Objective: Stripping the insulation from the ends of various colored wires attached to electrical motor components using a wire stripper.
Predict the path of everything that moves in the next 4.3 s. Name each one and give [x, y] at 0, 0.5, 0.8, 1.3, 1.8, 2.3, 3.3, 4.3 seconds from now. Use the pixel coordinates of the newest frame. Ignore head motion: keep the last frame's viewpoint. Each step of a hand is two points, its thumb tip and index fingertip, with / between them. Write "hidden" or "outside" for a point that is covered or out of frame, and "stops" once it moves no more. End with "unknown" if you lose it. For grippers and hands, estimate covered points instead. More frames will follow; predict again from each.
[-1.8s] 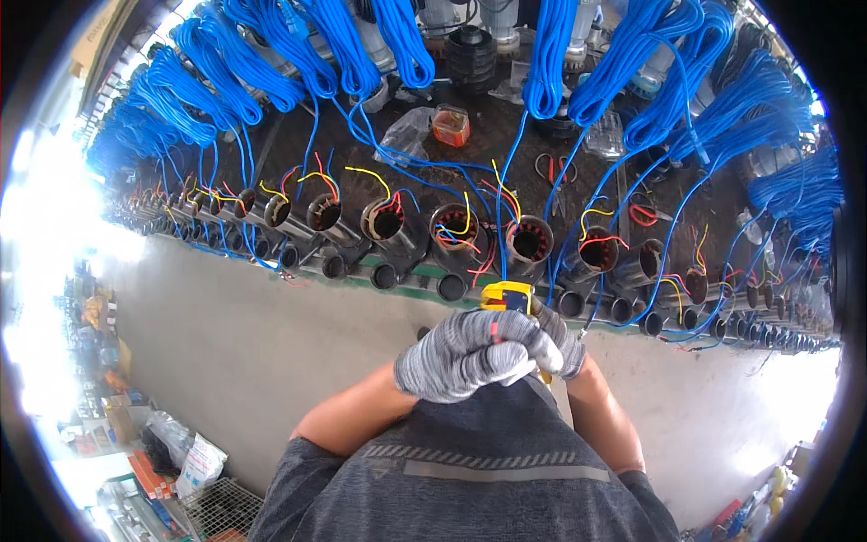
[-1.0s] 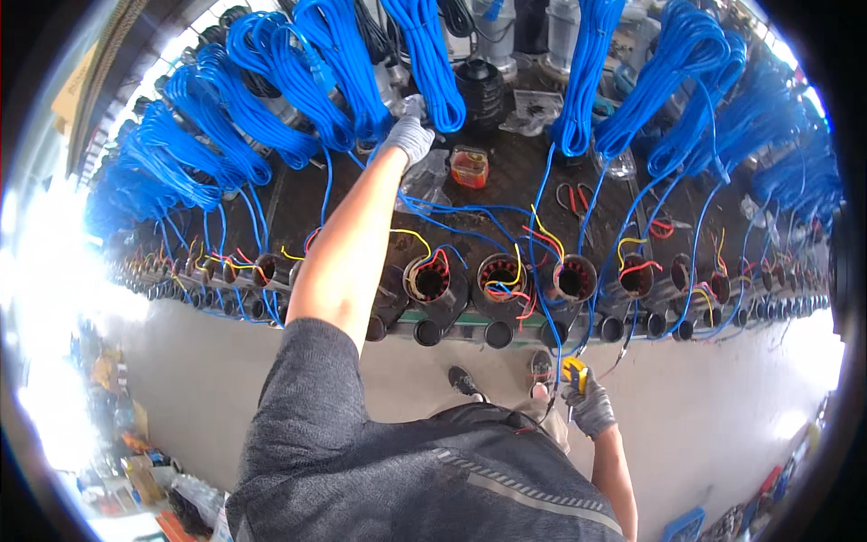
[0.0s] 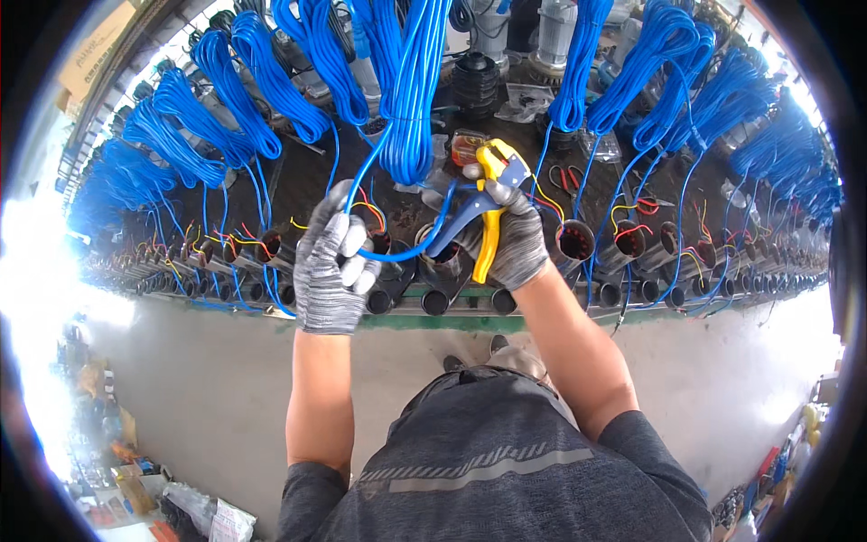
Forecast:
yellow and blue wire stripper: [488, 196] [608, 243] [478, 349] [478, 334] [502, 268] [463, 249] [454, 294] [457, 297]
blue power cable: [386, 256] [565, 231] [542, 220] [489, 227] [421, 259] [410, 287] [427, 229] [435, 228]
left hand: [334, 215]/[344, 183] [354, 172]/[357, 162] [441, 184]/[492, 202] [403, 198]/[418, 187] [401, 273]/[408, 267] [420, 317]/[420, 302] [403, 304]/[392, 299] [401, 303]/[391, 299]
right hand: [498, 187]/[475, 171] [598, 279]/[572, 238] [498, 357]/[476, 341] [485, 352]/[463, 328] [507, 285]/[482, 272] [430, 298]/[434, 267] [463, 309]/[429, 307] [465, 317]/[433, 307]

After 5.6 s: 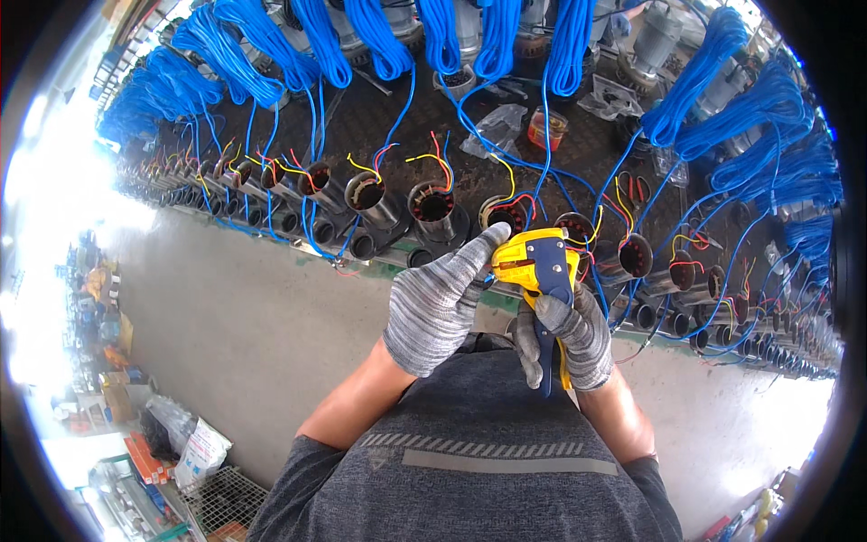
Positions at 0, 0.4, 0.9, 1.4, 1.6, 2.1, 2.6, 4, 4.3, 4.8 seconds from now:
yellow and blue wire stripper: [545, 282] [550, 289] [542, 285] [571, 278] [559, 288] [560, 309] [547, 320] [399, 360] [403, 366] [459, 286]
blue power cable: [532, 214] [530, 217] [532, 218] [520, 251] [531, 224] [542, 227] [530, 230] stops
blue power cable: [515, 163] [515, 163] [515, 163] [515, 163] [515, 163] [515, 163] [480, 156] [462, 244] [448, 252] [455, 231]
left hand: [488, 274]/[500, 226] [482, 263]/[498, 223] [484, 276]/[503, 227] [481, 259]/[487, 222] [461, 277]/[487, 226] [457, 164]/[476, 146] [468, 132]/[463, 136] [434, 269]/[435, 271] [450, 314]/[466, 279] [393, 307]/[399, 282]
right hand: [545, 303]/[515, 275] [553, 323]/[510, 282] [546, 313]/[511, 287] [580, 296]/[539, 253] [549, 318]/[524, 270] [554, 330]/[543, 311] [542, 336]/[539, 315] [426, 377]/[391, 348] [430, 375]/[397, 352] [453, 321]/[436, 270]

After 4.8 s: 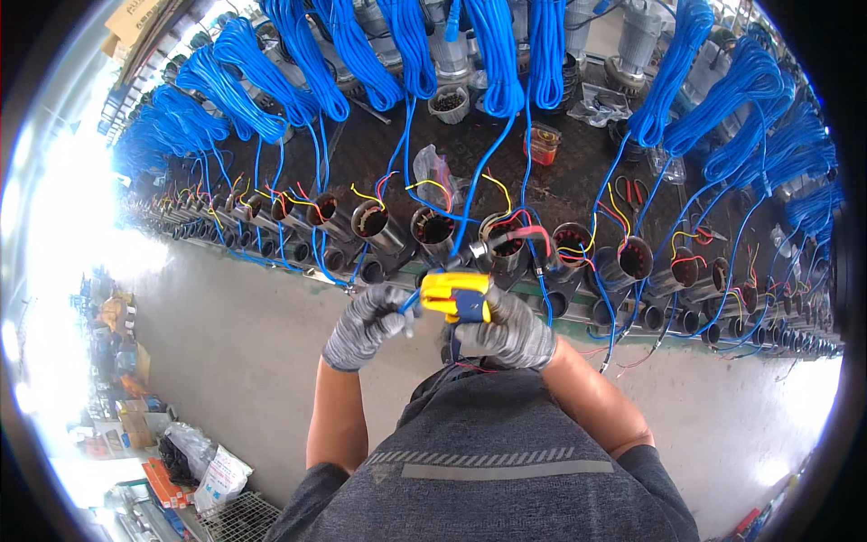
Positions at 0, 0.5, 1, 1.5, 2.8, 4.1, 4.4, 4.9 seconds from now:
yellow and blue wire stripper: [458, 301] [434, 368] [446, 356] [497, 306] [514, 246] [510, 299] [507, 302] [502, 303]
blue power cable: [454, 251] [468, 277] [464, 273] [455, 272] [465, 268] stops
left hand: [400, 325]/[404, 302] [402, 250]/[439, 258] [403, 257]/[423, 255] [404, 264]/[420, 274] [450, 294]/[446, 293] [439, 297]/[430, 284] [442, 301]/[435, 289] [447, 302]/[439, 294]
right hand: [454, 334]/[437, 288] [453, 387]/[420, 350] [463, 376]/[435, 345] [490, 339]/[462, 304] [473, 291]/[478, 263] [527, 321]/[475, 303] [522, 322]/[476, 307] [514, 314]/[479, 305]

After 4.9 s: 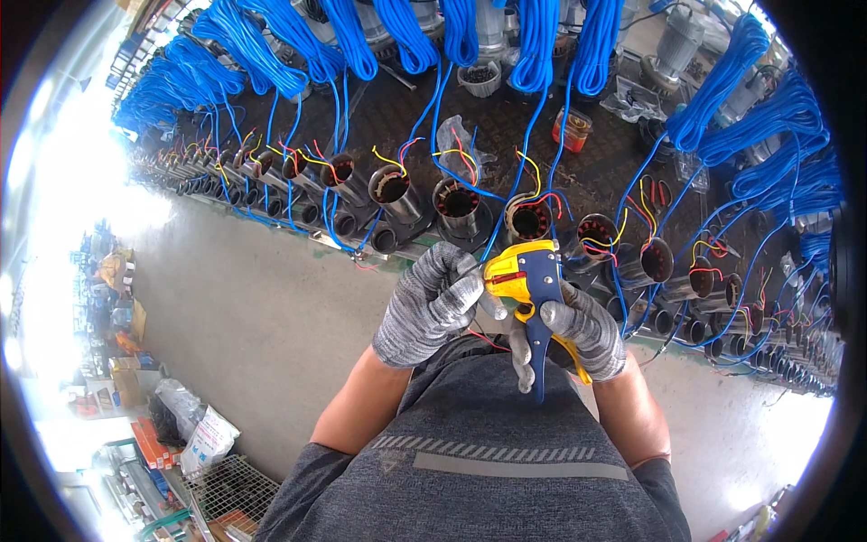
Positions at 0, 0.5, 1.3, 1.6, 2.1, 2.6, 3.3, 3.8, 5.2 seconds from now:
yellow and blue wire stripper: [535, 291] [574, 287] [550, 290] [570, 291] [550, 303] [569, 295] [609, 267] [633, 350] [357, 291]
blue power cable: [490, 244] [489, 245] [484, 252] [486, 249] [486, 251] [486, 251] [457, 246] [337, 180] [337, 180]
blue power cable: [417, 129] [417, 129] [417, 129] [417, 129] [417, 129] [417, 129] [417, 129] [417, 129] [382, 244]
left hand: [475, 283]/[466, 273] [477, 280]/[479, 277] [490, 311]/[492, 295] [483, 307]/[493, 289] [498, 305]/[496, 294] [496, 310]/[495, 296] [526, 343]/[542, 328] [489, 197]/[498, 185] [326, 150]/[372, 156]
right hand: [552, 305]/[507, 289] [604, 293]/[538, 280] [564, 307]/[522, 295] [588, 308]/[529, 281] [563, 328]/[514, 295] [585, 312]/[530, 286] [597, 276]/[591, 246] [625, 342]/[626, 332] [357, 315]/[348, 286]

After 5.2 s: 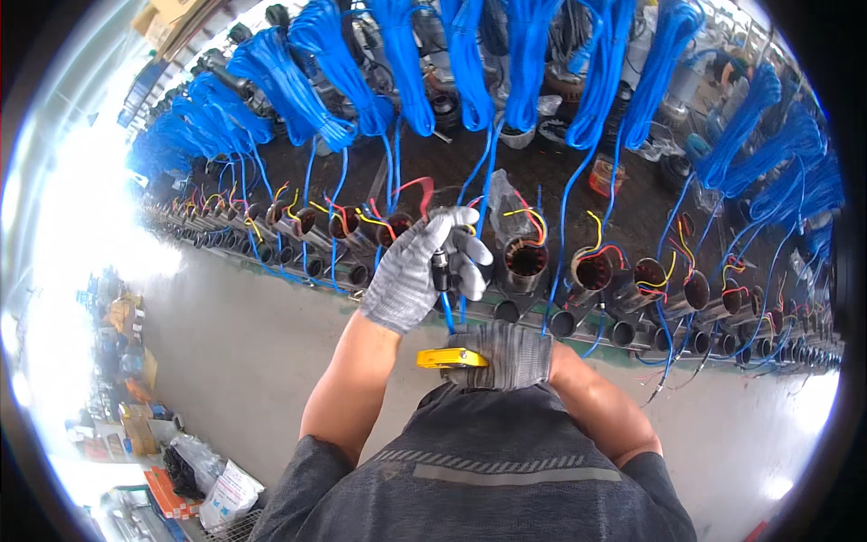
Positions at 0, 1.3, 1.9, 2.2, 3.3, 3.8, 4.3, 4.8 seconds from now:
yellow and blue wire stripper: [452, 358] [489, 306] [467, 320] [473, 311] [465, 320] [494, 303] [471, 315] [482, 315]
blue power cable: [451, 305] [436, 273] [430, 265] [431, 264] [429, 263] [431, 262] [431, 268] [430, 269]
left hand: [430, 216]/[470, 222] [408, 316]/[399, 301] [398, 301]/[399, 295] [403, 302]/[404, 294] [406, 305]/[411, 296] [391, 296]/[405, 293] [411, 318]/[424, 301] [406, 317]/[426, 300]
right hand: [457, 382]/[441, 353] [500, 329]/[463, 307] [474, 346]/[442, 327] [480, 332]/[450, 327] [480, 333]/[442, 335] [507, 317]/[464, 304] [480, 338]/[442, 327] [497, 331]/[447, 326]

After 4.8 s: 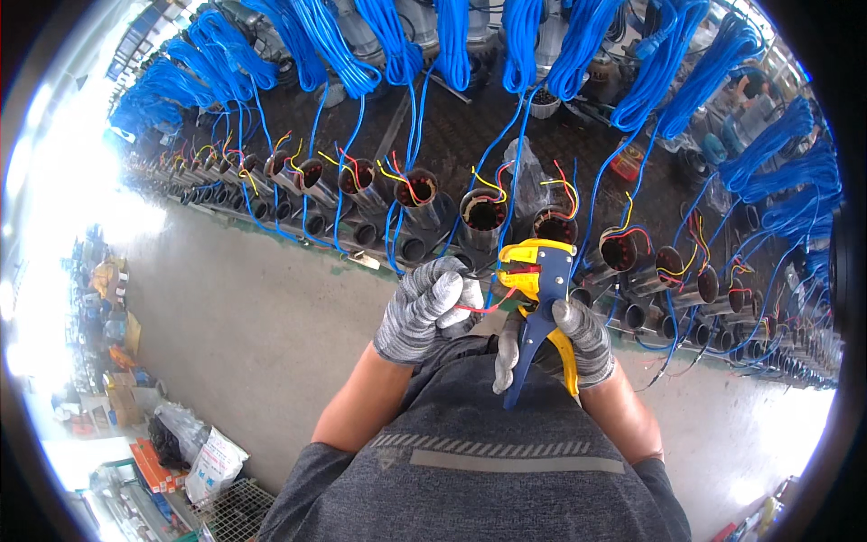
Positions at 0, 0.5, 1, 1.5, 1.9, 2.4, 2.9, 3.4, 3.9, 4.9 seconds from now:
yellow and blue wire stripper: [545, 290] [536, 300] [542, 297] [578, 289] [578, 301] [568, 309] [589, 294] [549, 295] [537, 338] [479, 292]
blue power cable: [454, 233] [455, 234] [457, 234] [460, 231] [471, 227] [470, 232] [467, 229] [444, 228] hidden hidden
blue power cable: hidden hidden hidden hidden hidden hidden hidden hidden [456, 235] [401, 206]
left hand: [449, 286]/[465, 268] [460, 286]/[468, 283] [474, 301]/[479, 304] [462, 290]/[475, 268] [497, 294]/[501, 294] [510, 302]/[506, 314] [508, 302]/[509, 308] [524, 311]/[535, 321] [431, 270]/[432, 264] [382, 217]/[382, 221]
right hand: [570, 309]/[495, 299] [559, 319]/[494, 313] [570, 311]/[505, 314] [596, 302]/[540, 271] [586, 332]/[537, 299] [576, 338]/[528, 308] [616, 305]/[547, 275] [544, 320]/[530, 295] [527, 342]/[532, 334] [482, 307]/[451, 275]

